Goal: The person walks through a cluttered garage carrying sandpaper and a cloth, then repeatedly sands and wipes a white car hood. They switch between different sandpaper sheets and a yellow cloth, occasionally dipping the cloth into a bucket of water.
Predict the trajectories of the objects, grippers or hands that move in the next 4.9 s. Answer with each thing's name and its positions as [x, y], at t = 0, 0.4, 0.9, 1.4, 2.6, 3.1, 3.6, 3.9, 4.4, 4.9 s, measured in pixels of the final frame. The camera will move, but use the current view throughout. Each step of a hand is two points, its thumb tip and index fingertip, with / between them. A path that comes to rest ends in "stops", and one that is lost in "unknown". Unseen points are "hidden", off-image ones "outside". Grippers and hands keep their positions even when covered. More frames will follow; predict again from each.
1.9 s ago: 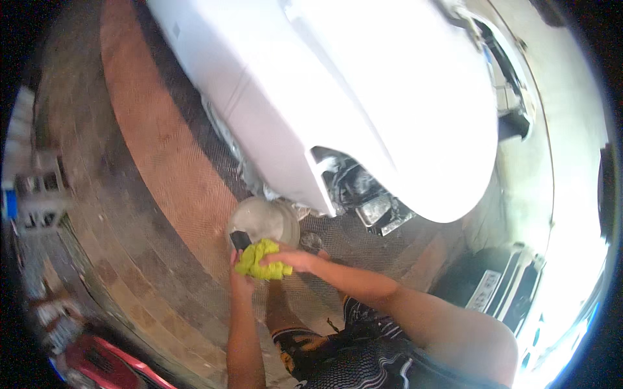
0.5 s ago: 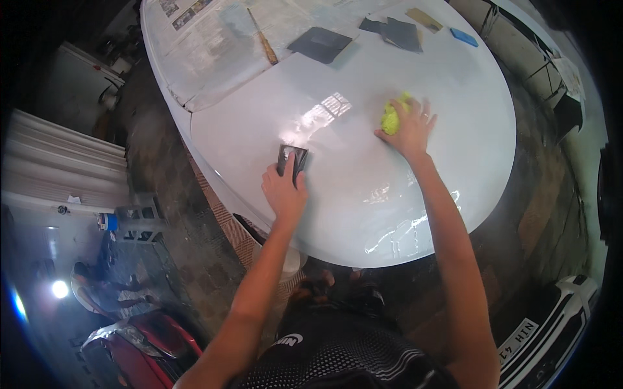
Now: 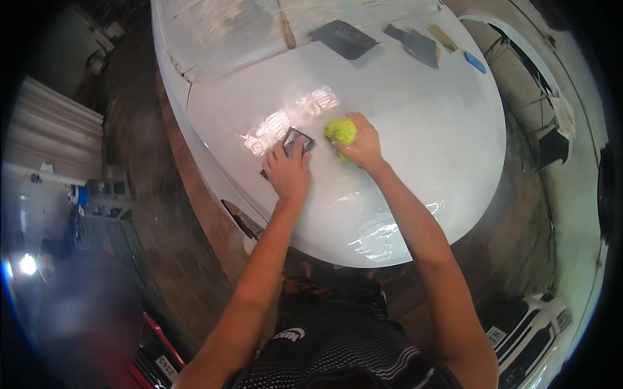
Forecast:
yellow cloth: [342, 134] [394, 108] [412, 100] [412, 100] [413, 92] [405, 127] [417, 110] [425, 92] [416, 90] [413, 88]
sanding block wrapped in dark sandpaper: [293, 148] [331, 166] [329, 159] [369, 153] [397, 225] [330, 220] [358, 240] [355, 255] [371, 264] [401, 247]
left hand: [305, 153]/[297, 138] [342, 170]/[333, 155] [342, 160]/[328, 153] [366, 149]/[352, 143] [381, 216]/[368, 215] [349, 207]/[334, 208] [374, 228]/[359, 233] [366, 245]/[352, 254] [382, 243]/[370, 251] [411, 235]/[401, 244]
right hand: [333, 139]/[340, 118] [389, 118]/[392, 97] [407, 104]/[410, 84] [408, 105]/[412, 84] [408, 96]/[412, 77] [401, 138]/[405, 117] [415, 119]/[415, 98] [421, 102]/[420, 82] [416, 100]/[413, 77] [413, 98]/[411, 75]

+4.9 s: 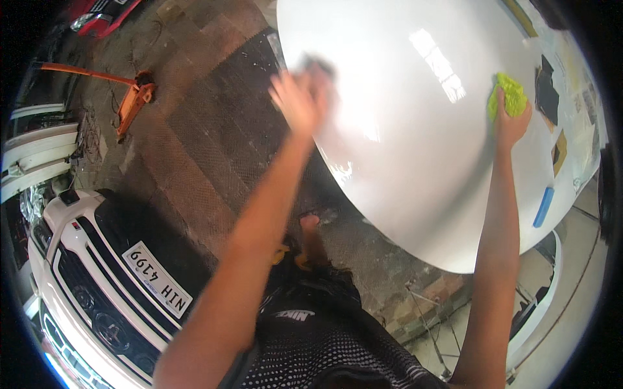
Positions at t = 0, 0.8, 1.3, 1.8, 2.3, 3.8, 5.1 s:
yellow cloth: [508, 96] [506, 100] [508, 110] [510, 120] [510, 115] [495, 93] [505, 96]
sanding block wrapped in dark sandpaper: [311, 77] [288, 25] [319, 34] [352, 77] [363, 42] [422, 44] [364, 146]
left hand: [329, 92]/[316, 78] [307, 36]/[296, 27] [333, 48]/[326, 35] [355, 55]/[355, 39] [367, 29]/[362, 16] [428, 59]/[424, 47] [364, 141]/[355, 124]
right hand: [498, 90]/[519, 97] [497, 95]/[517, 100] [500, 110]/[517, 114] [500, 120]/[518, 124] [496, 117]/[516, 120] [471, 87]/[500, 86] [492, 88]/[516, 91]

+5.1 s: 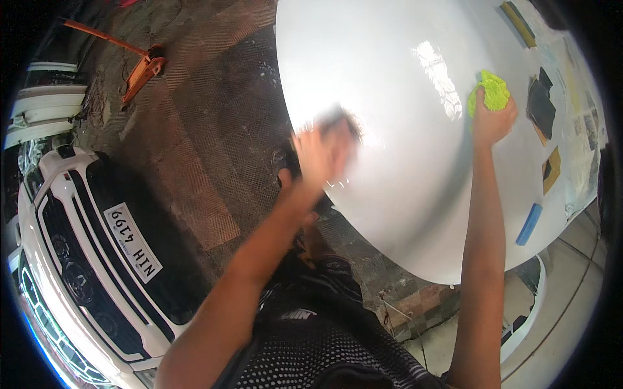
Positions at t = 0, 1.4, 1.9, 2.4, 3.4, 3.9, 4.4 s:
yellow cloth: [491, 92] [489, 95] [495, 113] [503, 111] stops
sanding block wrapped in dark sandpaper: [335, 130] [333, 93] [319, 70] [397, 85] [408, 184] [354, 282] [384, 286]
blue rectangular block: [529, 224] [529, 224] [529, 224] [529, 224] [529, 224] [524, 224] [460, 279]
left hand: [336, 125]/[328, 108] [344, 101]/[351, 84] [325, 84]/[336, 68] [383, 98]/[412, 85] [395, 178]/[418, 173] [514, 216]/[530, 217] [481, 218]/[492, 217]
right hand: [477, 84]/[504, 90] [474, 98]/[499, 101] [477, 122]/[503, 128] [386, 95]/[385, 93] [409, 184]/[405, 180] [352, 284]/[353, 281] [402, 295]/[402, 294]

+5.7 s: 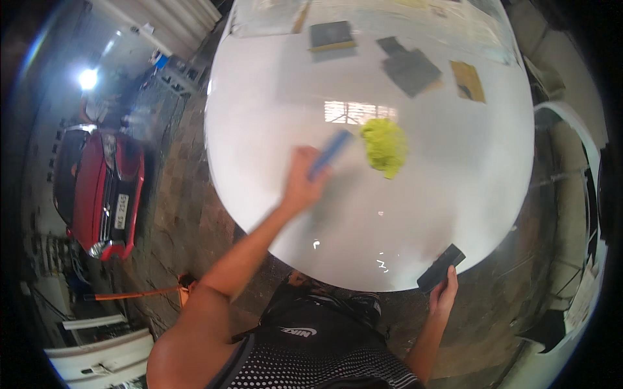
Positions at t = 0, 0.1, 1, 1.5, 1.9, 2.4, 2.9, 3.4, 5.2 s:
sanding block wrapped in dark sandpaper: [441, 268] [431, 269] [405, 324] [404, 331] [399, 343] [393, 388] [414, 369] [421, 364] [280, 120]
blue rectangular block: [330, 155] [241, 124] [239, 91] [328, 184] [309, 141] [226, 150] [241, 183] [289, 222] [249, 61]
left hand: [327, 169]/[321, 159] [253, 136]/[247, 131] [250, 102]/[245, 99] [320, 188]/[323, 177] [304, 159]/[302, 149] [242, 161]/[234, 151] [256, 195]/[249, 182] [290, 234]/[287, 225] [246, 63]/[249, 54]
right hand: [453, 267]/[448, 256] [443, 266]/[439, 259] [411, 321]/[424, 321] [414, 325]/[428, 325] [411, 334]/[429, 334] [401, 383]/[408, 384] [420, 364]/[431, 365] [425, 361]/[437, 359] [269, 133]/[268, 121]

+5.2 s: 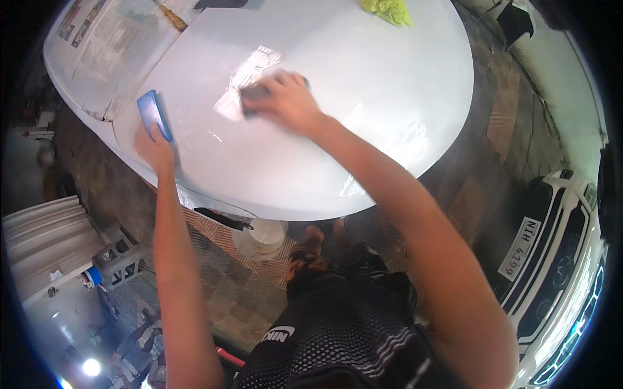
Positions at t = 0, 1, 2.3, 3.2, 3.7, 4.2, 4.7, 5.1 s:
sanding block wrapped in dark sandpaper: [268, 95] [377, 137] [401, 140] [317, 165] [341, 125] [340, 128] [337, 116] [341, 124]
left hand: [152, 126]/[141, 120] [148, 133]/[139, 125] [160, 119]/[141, 115] [302, 176]/[304, 143] [337, 144]/[331, 106] [347, 146]/[349, 107] [342, 128]/[333, 97] [345, 138]/[344, 110]
right hand: [272, 119]/[258, 111] [362, 138]/[344, 141] [388, 150]/[402, 132] [330, 165]/[331, 156] [353, 132]/[353, 132] [358, 121]/[347, 116] [361, 120]/[345, 113] [360, 129]/[345, 123]

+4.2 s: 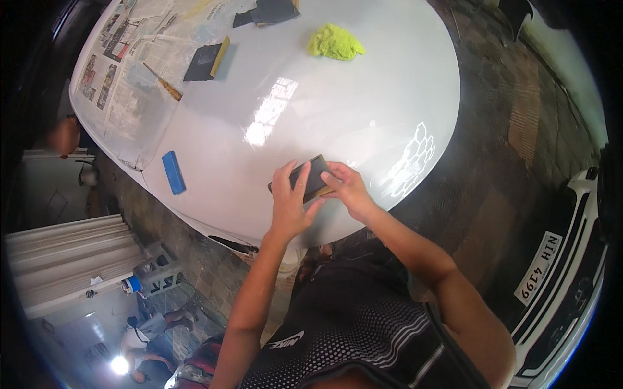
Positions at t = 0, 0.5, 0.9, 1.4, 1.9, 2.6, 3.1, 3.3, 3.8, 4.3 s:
yellow cloth: [335, 43] [335, 43] [335, 43] [335, 43] [335, 43] [335, 43] [335, 43] [329, 38] [268, 114] [389, 128]
sanding block wrapped in dark sandpaper: [307, 180] [299, 172] [302, 179] [301, 193] [304, 178] [307, 170] [258, 164] [237, 194] [249, 194] [277, 77]
left hand: [315, 195]/[306, 164] [305, 182]/[290, 159] [308, 190]/[299, 168] [283, 174]/[287, 166] [306, 197]/[292, 168] [306, 186]/[306, 160] [265, 181]/[260, 160] [247, 205]/[237, 188] [253, 207]/[258, 193] [282, 99]/[295, 86]
right hand: [322, 173]/[319, 166] [320, 173]/[309, 167] [319, 181]/[309, 177] [310, 187]/[308, 173] [312, 177]/[310, 173] [314, 169]/[320, 161] [304, 86]/[324, 53] [315, 49]/[334, 23] [269, 119]/[275, 104] [379, 126]/[398, 121]

